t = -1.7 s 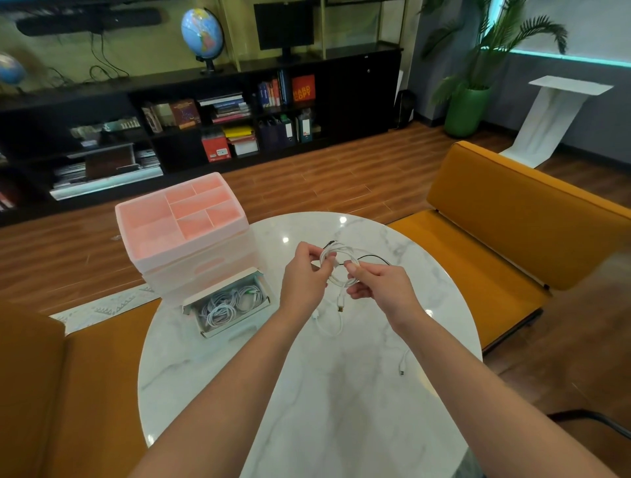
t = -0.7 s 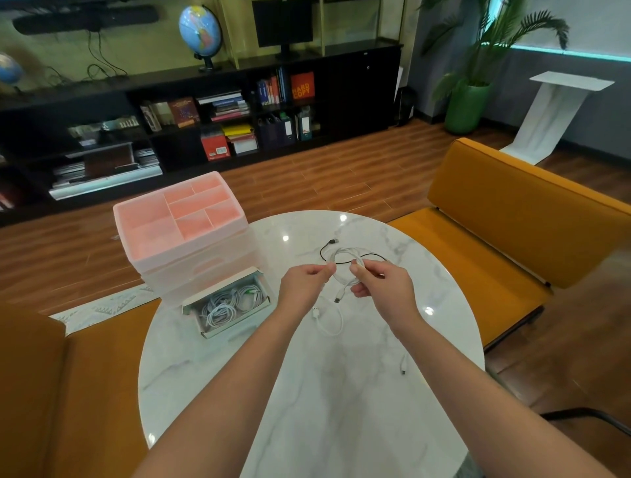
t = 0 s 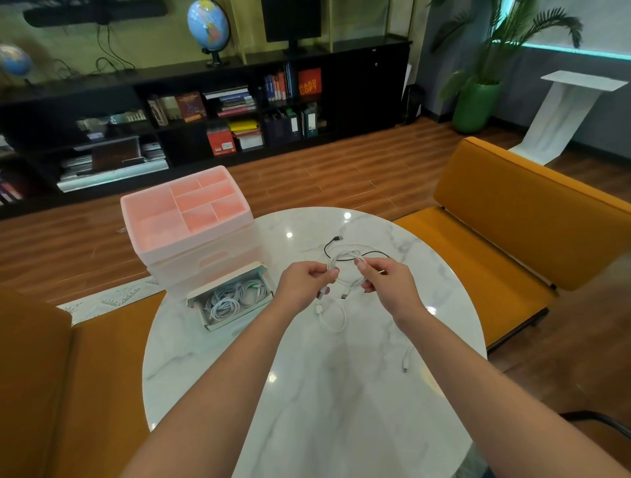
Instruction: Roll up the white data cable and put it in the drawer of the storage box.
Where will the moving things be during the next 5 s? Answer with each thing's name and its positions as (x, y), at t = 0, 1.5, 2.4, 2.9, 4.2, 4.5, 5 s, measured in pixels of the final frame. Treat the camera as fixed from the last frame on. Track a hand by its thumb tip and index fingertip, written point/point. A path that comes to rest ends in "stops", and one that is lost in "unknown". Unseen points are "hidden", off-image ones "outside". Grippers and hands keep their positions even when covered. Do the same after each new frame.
white data cable: (344, 266) (338, 274) (343, 278) (311, 287) (257, 291) (256, 295) (255, 296)
left hand: (338, 270)/(335, 276) (339, 276)/(327, 275) (344, 297)/(341, 289) (299, 295)/(303, 288) (241, 292)/(233, 288) (245, 295)/(237, 294) (256, 295)/(234, 286)
right hand: (360, 260)/(360, 261) (351, 271)/(348, 273) (355, 273)/(354, 273) (318, 293)/(324, 283) (262, 278)/(262, 282) (261, 278)/(264, 284) (263, 284)/(262, 283)

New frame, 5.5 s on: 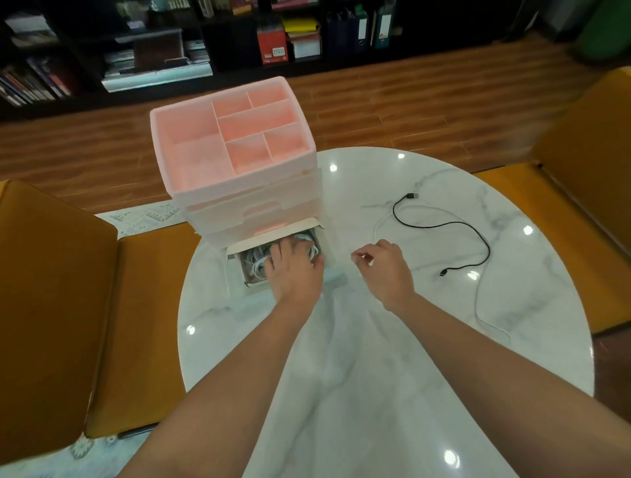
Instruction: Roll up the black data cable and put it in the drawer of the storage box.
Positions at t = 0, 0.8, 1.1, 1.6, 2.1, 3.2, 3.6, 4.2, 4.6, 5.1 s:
black data cable: (454, 223) (457, 222) (456, 222) (443, 236) (440, 207) (451, 224) (450, 205) (454, 188) (437, 233) (435, 249)
left hand: (318, 254)/(308, 244) (433, 271)/(427, 271) (457, 275)/(441, 261) (429, 251)/(432, 252) (417, 237)/(419, 238) (404, 216)/(423, 207) (419, 197)/(438, 182) (431, 228)/(437, 249) (380, 210)/(398, 227) (423, 185)/(421, 221)
right hand: (357, 255)/(354, 256) (472, 270)/(466, 270) (485, 265)/(475, 255) (475, 265)/(471, 262) (466, 217)/(461, 210) (452, 176)/(442, 168) (456, 200)/(448, 199) (490, 162)/(477, 171) (491, 216)/(500, 242) (456, 223)/(443, 214)

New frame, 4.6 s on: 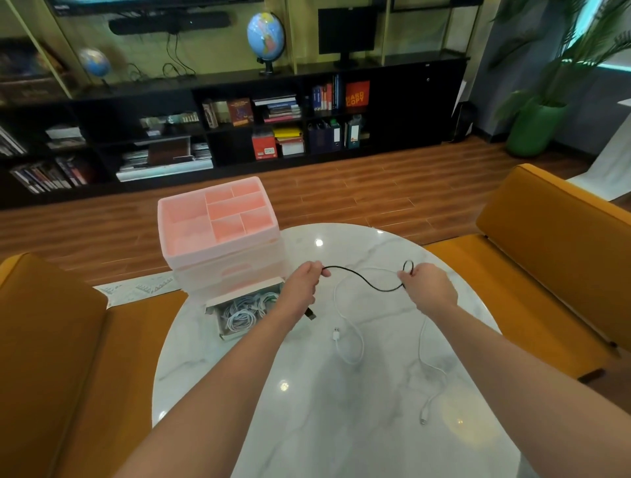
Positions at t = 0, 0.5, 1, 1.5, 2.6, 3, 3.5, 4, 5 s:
black data cable: (373, 286) (369, 297) (378, 286) (351, 282) (359, 267) (353, 271) (347, 297) (353, 315) (350, 275)
left hand: (316, 265)/(329, 277) (340, 246)/(343, 271) (333, 251)/(352, 246) (333, 249)/(328, 233) (347, 273)/(363, 284) (343, 266)/(362, 260) (338, 259)/(353, 261) (350, 297)/(361, 299) (337, 268)/(345, 276)
right hand: (403, 269)/(412, 288) (369, 273)/(361, 267) (369, 261)/(369, 266) (355, 285)/(342, 277) (368, 257)/(368, 262) (367, 269)/(352, 270) (347, 315)/(342, 316) (360, 331)/(353, 333) (376, 282)/(369, 279)

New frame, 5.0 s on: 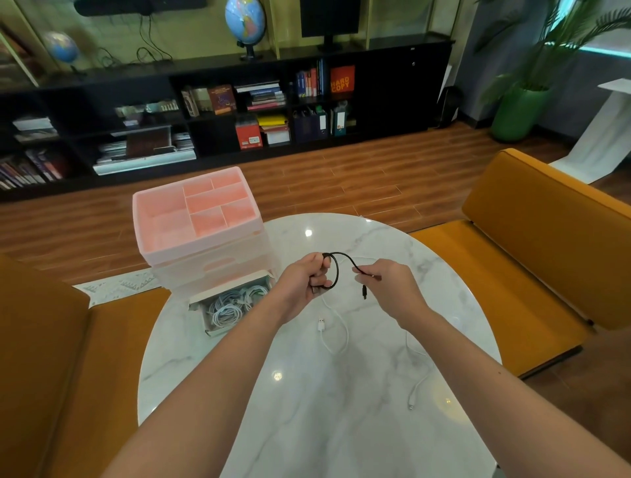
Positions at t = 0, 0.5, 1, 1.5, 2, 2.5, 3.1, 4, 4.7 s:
black data cable: (335, 266) (340, 268) (341, 269) (333, 268) (340, 270) (341, 263) (326, 254) (343, 262) (349, 266)
left hand: (322, 259)/(330, 267) (329, 258)/(335, 267) (328, 262)/(342, 269) (318, 257)/(332, 258) (330, 262)/(339, 267) (330, 256)/(348, 257) (311, 245)/(326, 243) (329, 254)/(345, 255) (334, 259)/(348, 257)
right hand: (361, 272)/(355, 269) (358, 272)/(356, 267) (358, 270)/(359, 263) (353, 284)/(357, 279) (349, 272)/(346, 273) (340, 264)/(337, 256) (352, 280)/(349, 275) (344, 266)/(343, 272) (353, 274)/(347, 271)

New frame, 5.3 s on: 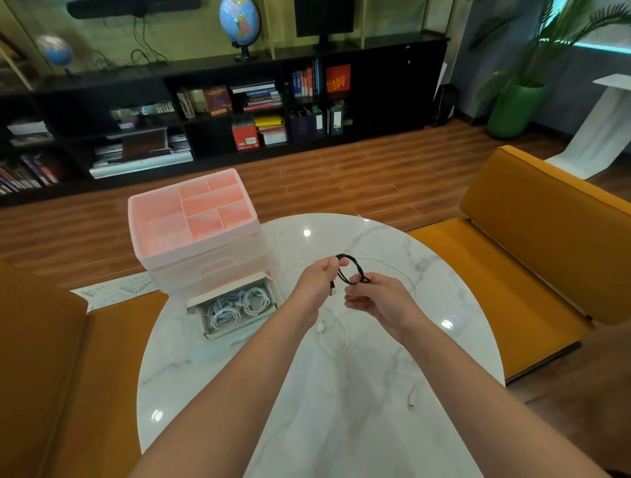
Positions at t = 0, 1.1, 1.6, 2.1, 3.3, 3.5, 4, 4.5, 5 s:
black data cable: (348, 270) (341, 267) (349, 266) (349, 267) (342, 264) (343, 264) (342, 268) (332, 270) (300, 290)
left hand: (334, 258)/(351, 263) (331, 267)/(340, 263) (338, 259)/(348, 257) (345, 265)/(348, 262) (341, 264)/(340, 284) (341, 261)/(333, 295) (340, 270)/(339, 276) (330, 265)/(336, 276) (293, 287)/(293, 284)
right hand: (347, 291)/(347, 285) (339, 294)/(345, 276) (354, 279)/(351, 276) (354, 283)/(349, 275) (352, 271)/(359, 261) (352, 273)/(359, 262) (351, 270)/(357, 257) (338, 276)/(345, 261) (309, 293)/(311, 283)

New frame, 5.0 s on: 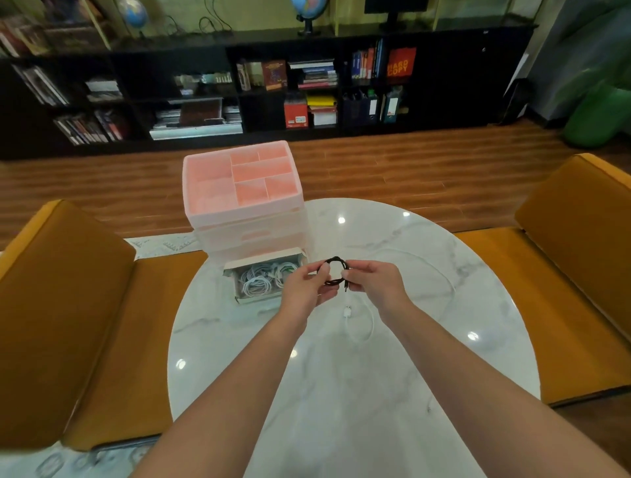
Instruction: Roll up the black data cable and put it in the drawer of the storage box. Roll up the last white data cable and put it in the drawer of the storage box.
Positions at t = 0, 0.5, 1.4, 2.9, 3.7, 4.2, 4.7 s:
black data cable: (335, 271) (286, 278) (284, 273) (290, 275) stops
white data cable: (409, 253) (409, 253) (409, 253) (407, 253) (410, 261) (394, 256) (383, 248)
left hand: (328, 267)/(328, 263) (281, 276)/(277, 274) (285, 279)/(274, 257) (340, 333)/(348, 321) (366, 302)/(367, 312) (376, 249)/(393, 248) (344, 223)/(361, 219)
right hand: (343, 275)/(347, 266) (294, 282)/(298, 280) (299, 271)/(300, 277) (368, 336)/(361, 330) (385, 304)/(382, 303) (399, 254)/(390, 274) (393, 264)/(393, 269)

